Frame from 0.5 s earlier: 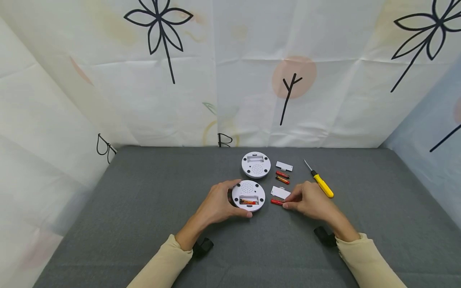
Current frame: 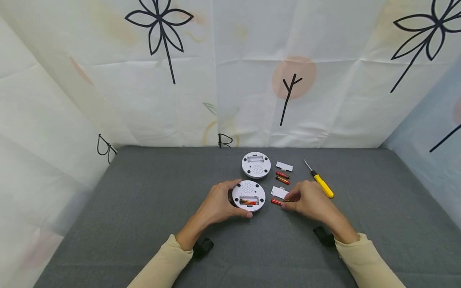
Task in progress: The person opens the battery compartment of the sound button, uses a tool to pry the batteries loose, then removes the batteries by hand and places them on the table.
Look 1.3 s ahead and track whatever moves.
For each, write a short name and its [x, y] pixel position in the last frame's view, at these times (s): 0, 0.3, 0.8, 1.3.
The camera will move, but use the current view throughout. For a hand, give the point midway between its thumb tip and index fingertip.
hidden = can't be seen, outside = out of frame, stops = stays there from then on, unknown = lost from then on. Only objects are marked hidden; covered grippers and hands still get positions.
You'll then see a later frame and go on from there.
right hand: [282, 204] [261, 202] [247, 205] [246, 205]

